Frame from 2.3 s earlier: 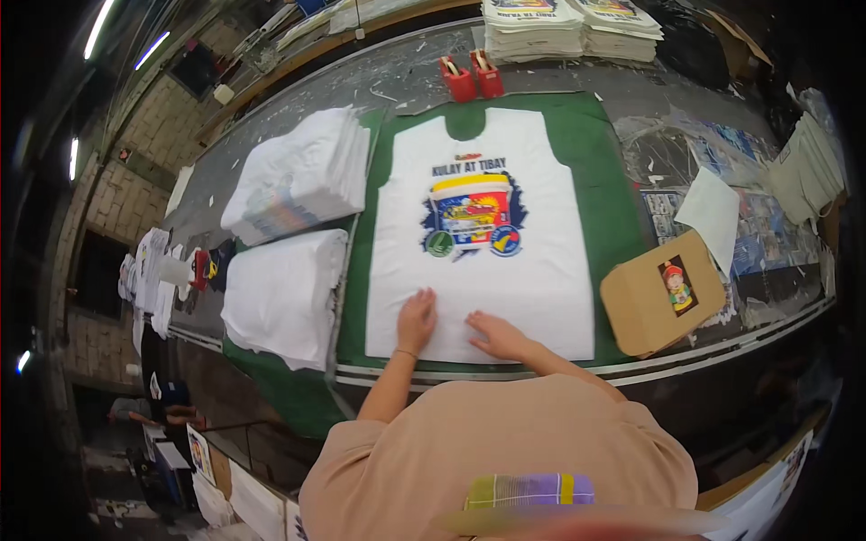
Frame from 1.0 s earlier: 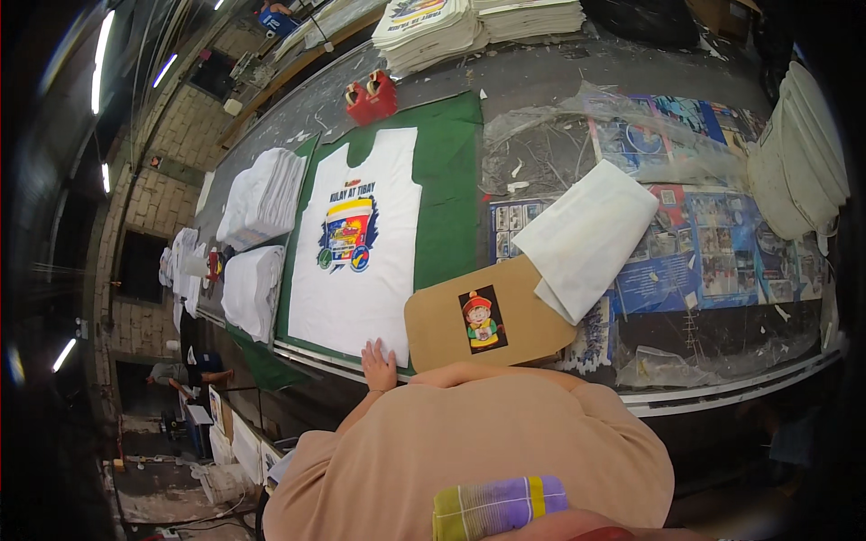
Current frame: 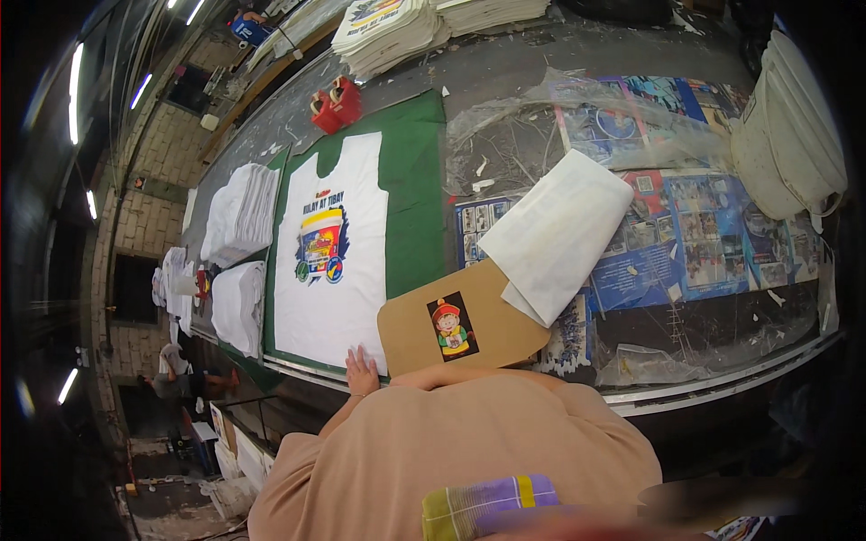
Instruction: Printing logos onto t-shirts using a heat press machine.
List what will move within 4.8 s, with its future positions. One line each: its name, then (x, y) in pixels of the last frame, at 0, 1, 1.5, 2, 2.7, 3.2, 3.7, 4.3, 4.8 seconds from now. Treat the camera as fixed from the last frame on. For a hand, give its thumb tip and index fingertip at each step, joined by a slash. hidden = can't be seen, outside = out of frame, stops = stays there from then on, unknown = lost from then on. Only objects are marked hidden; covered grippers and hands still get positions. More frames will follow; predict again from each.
blue heat press lid with black handle: hidden outside (299, 539) (309, 539) (255, 520) (253, 534) stops
white paper sheet: hidden hidden hidden hidden hidden (308, 508) (296, 510) (268, 462) (258, 459)
left hand: (373, 362)/(358, 347) (299, 439)/(296, 434) (292, 501)/(288, 505) (300, 499)/(301, 499) (235, 528)/(232, 530) (223, 517)/(216, 519) (251, 502)/(250, 503) (275, 470)/(278, 470) (330, 491)/(337, 489)
right hand: (403, 400)/(403, 399) (343, 450)/(350, 447) (286, 492)/(277, 505) (296, 496)/(295, 497) (226, 509)/(217, 512) (293, 497)/(282, 490) (266, 490)/(267, 491) (252, 436)/(256, 437) (249, 444)/(243, 435)

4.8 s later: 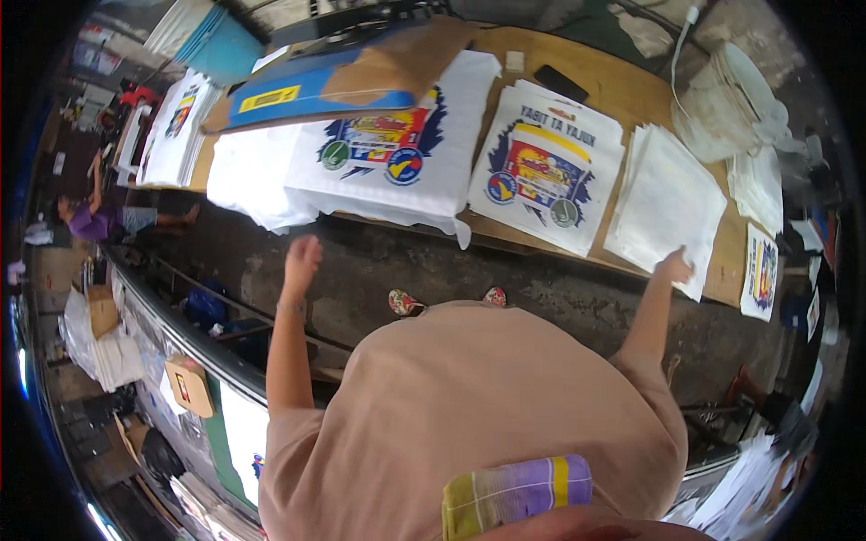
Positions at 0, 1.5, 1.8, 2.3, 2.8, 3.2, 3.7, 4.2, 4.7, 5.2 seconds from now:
white shirt with printed logo: (386, 149) (177, 444) (214, 488) (236, 540) (254, 512) (272, 476) (266, 467) (264, 462) (225, 442) (225, 442)
plain white shirt: (250, 183) (250, 183) (250, 183) (250, 183) (250, 183) (250, 183) (250, 183) (250, 183) (250, 183) (296, 158)
left hand: (313, 242)/(316, 241) outside outside outside outside (352, 497)/(359, 495) (358, 462)/(364, 471) (377, 455)/(371, 470) (251, 414)/(246, 415) (215, 290)/(213, 286)
right hand: (681, 249)/(692, 268) (97, 305)/(96, 310) (126, 444)/(129, 446) (157, 496)/(162, 497) (189, 466)/(195, 464) (220, 426)/(223, 423) (224, 392)/(224, 396) (231, 373)/(227, 382) (222, 283)/(219, 281) (341, 95)/(344, 96)

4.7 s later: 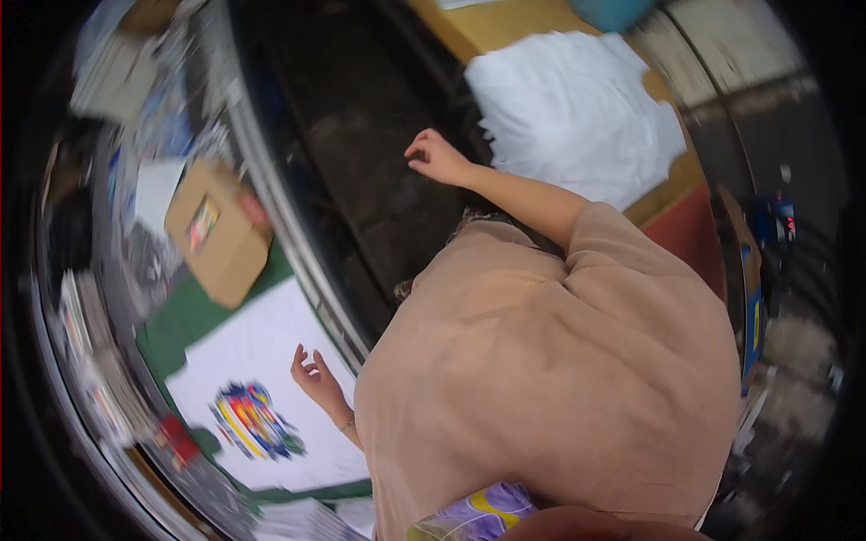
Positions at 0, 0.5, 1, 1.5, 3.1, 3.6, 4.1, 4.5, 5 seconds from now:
plain white shirt: (568, 115) (560, 130) (552, 144) (574, 115) (650, 293) (606, 284) (623, 290) (634, 280) (611, 272)
left hand: (315, 353)/(299, 346) (422, 180)/(416, 167) (490, 82)/(488, 79) (551, 50)/(548, 47) (685, 184)/(694, 162) (646, 181)/(644, 175) (612, 220)/(605, 222) (660, 191)/(660, 180) (670, 160)/(666, 159)
right hand: (413, 165)/(409, 157) (644, 165)/(644, 167) (647, 187)/(642, 194) (660, 190)/(660, 194) (701, 401)/(702, 405) (688, 345)/(686, 351) (648, 371)/(642, 370) (693, 364)/(692, 365) (731, 322)/(732, 317)

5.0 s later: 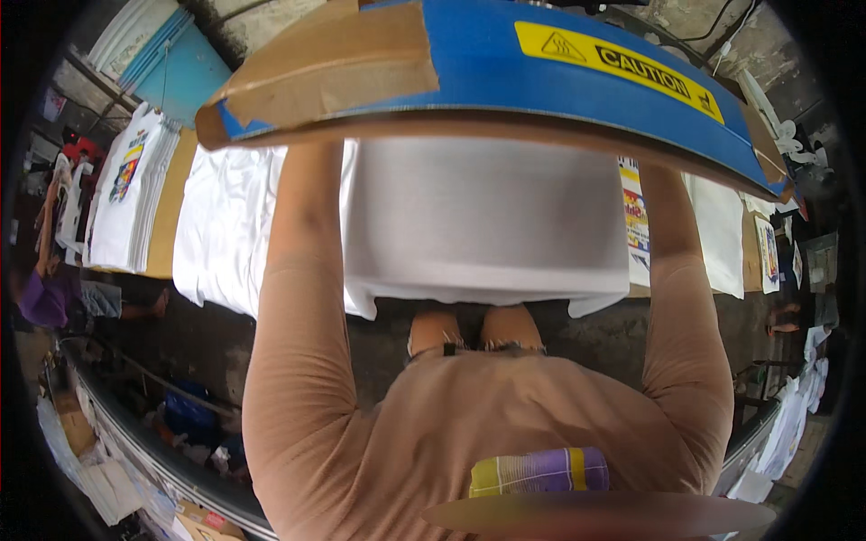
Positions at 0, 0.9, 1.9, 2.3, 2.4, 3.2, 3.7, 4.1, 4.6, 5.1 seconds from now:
plain white shirt: (487, 223) (478, 260) (434, 216) (416, 204) stops
logo transfer paper: (633, 216) (633, 216) (683, 219) (678, 223) (679, 221) (702, 262) (497, 274) (489, 245) (494, 215) (491, 205)
left hand: (353, 96)/(357, 98) (347, 140)/(359, 151) (329, 292)/(339, 293) (436, 355)/(437, 359) (450, 359)/(450, 363) (400, 348)/(405, 348) (352, 318)/(356, 311) (410, 224)/(401, 194) (414, 207)/(404, 176) (388, 189)/(369, 164)
right hand: (634, 86)/(629, 79) (637, 136)/(625, 132) (627, 265)/(629, 267) (646, 274)/(651, 278) (650, 272)/(650, 278) (571, 210)/(558, 198) (439, 232)/(441, 208) (586, 238)/(593, 211) (585, 205)/(588, 180) (610, 191)/(619, 174)

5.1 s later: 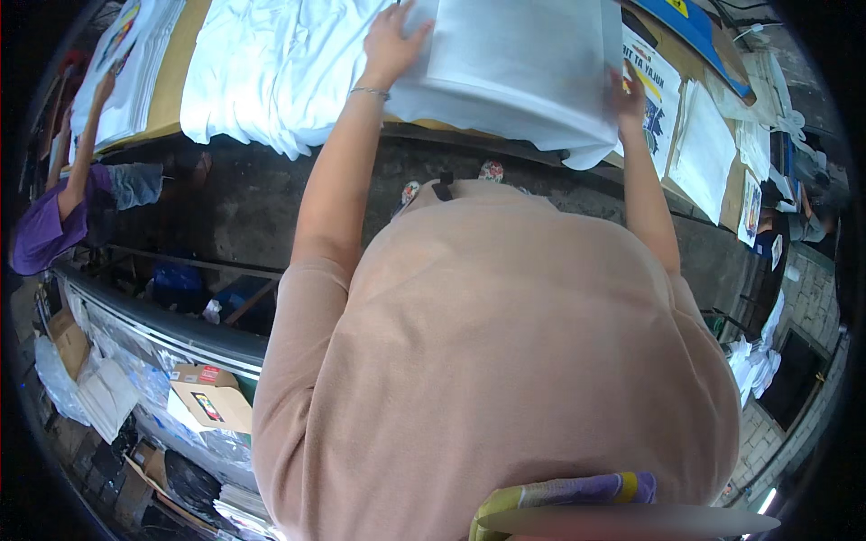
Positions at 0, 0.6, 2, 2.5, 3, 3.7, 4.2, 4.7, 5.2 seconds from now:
blue heat press lid with black handle: (690, 30) (690, 30) (690, 30) (634, 31) (562, 42) (523, 15) (507, 8) stops
plain white shirt: (501, 105) (495, 97) (371, 36) stops
plain white shirt: (277, 74) (277, 74) (277, 74) (277, 74) (277, 74) (277, 74) (287, 49) (287, 55) (249, 65)
left hand: (425, 22)/(409, 3) (359, 31)/(359, 23) (426, 71)/(426, 45) unknown
right hand: (615, 73)/(626, 65) (634, 104)/(634, 81) (590, 115)/(597, 100) unknown

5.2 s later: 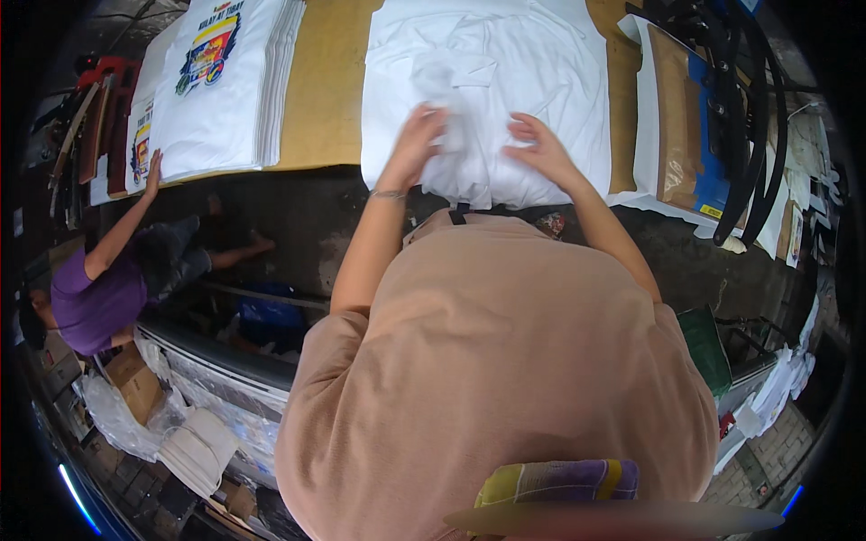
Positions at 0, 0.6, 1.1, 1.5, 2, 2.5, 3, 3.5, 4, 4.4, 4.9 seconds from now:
plain white shirt: (480, 122) (494, 136) (487, 126) (481, 125) (475, 165) (475, 163) (504, 191) (649, 277) (559, 149) (526, 177) (506, 157)
left hand: (433, 115)/(437, 112) (387, 77)/(390, 75) (347, 96)/(355, 98) (350, 92)/(363, 93) (451, 131)/(459, 123) (460, 132)/(473, 135) (515, 122)/(528, 100) (607, 174)/(624, 132) (378, 43)/(415, 39) (398, 117)/(443, 143) (392, 104)/(404, 107)
right hand: (518, 138)/(517, 128) (638, 57)/(623, 51) (588, 131)/(584, 130) (571, 132)/(574, 127) (461, 109)/(455, 103) (483, 106)/(483, 110) (534, 170)/(542, 160) (757, 165)/(758, 127) (776, 160)/(778, 137) (692, 139)/(693, 126) (660, 130)/(661, 119)

